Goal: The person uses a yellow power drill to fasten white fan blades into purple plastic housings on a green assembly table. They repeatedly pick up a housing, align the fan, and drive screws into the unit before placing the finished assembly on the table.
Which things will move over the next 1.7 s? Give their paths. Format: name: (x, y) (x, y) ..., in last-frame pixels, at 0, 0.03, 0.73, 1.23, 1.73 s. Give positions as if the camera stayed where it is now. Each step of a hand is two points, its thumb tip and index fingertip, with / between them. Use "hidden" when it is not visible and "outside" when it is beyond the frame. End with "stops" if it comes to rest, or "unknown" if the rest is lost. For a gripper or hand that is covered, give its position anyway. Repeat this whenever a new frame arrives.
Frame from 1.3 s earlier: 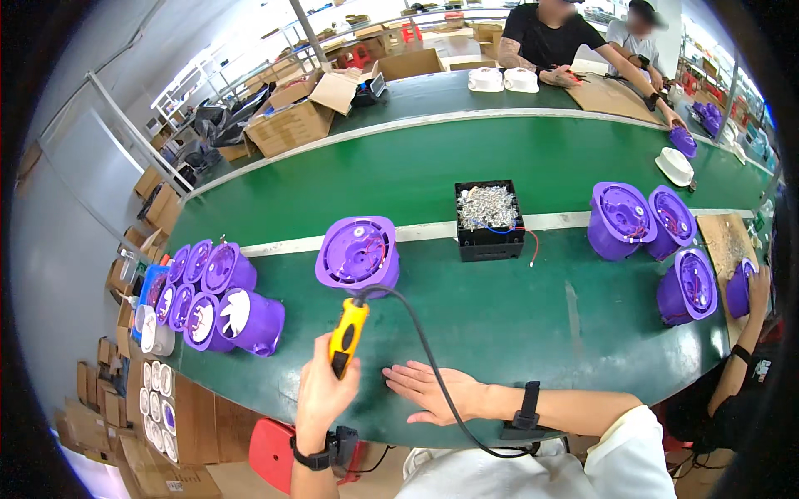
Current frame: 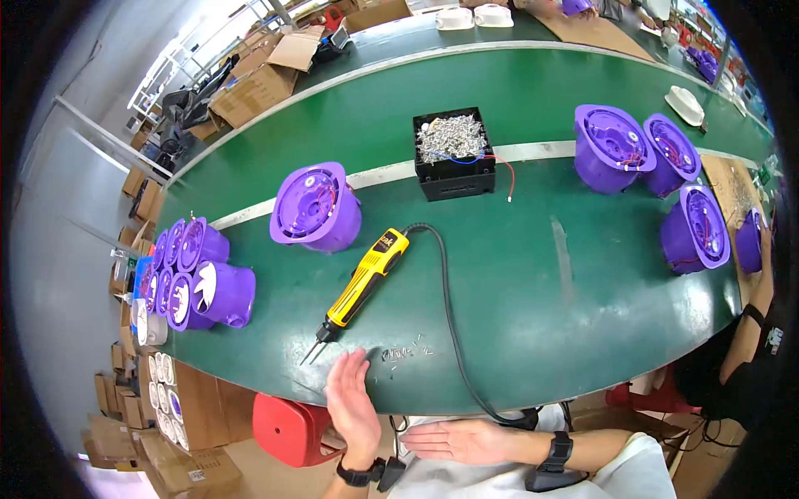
bunch of small metal screws: (402, 353) (402, 353) (452, 386) hidden hidden
left hand: (321, 386)/(342, 350) (331, 381)/(346, 347) (443, 364)/(459, 359) (441, 405)/(471, 403) (295, 331)/(308, 327)
right hand: (446, 418)/(410, 428) (442, 419)/(411, 429) (458, 396)/(428, 404) (466, 402)/(449, 407) (500, 288)/(518, 333)

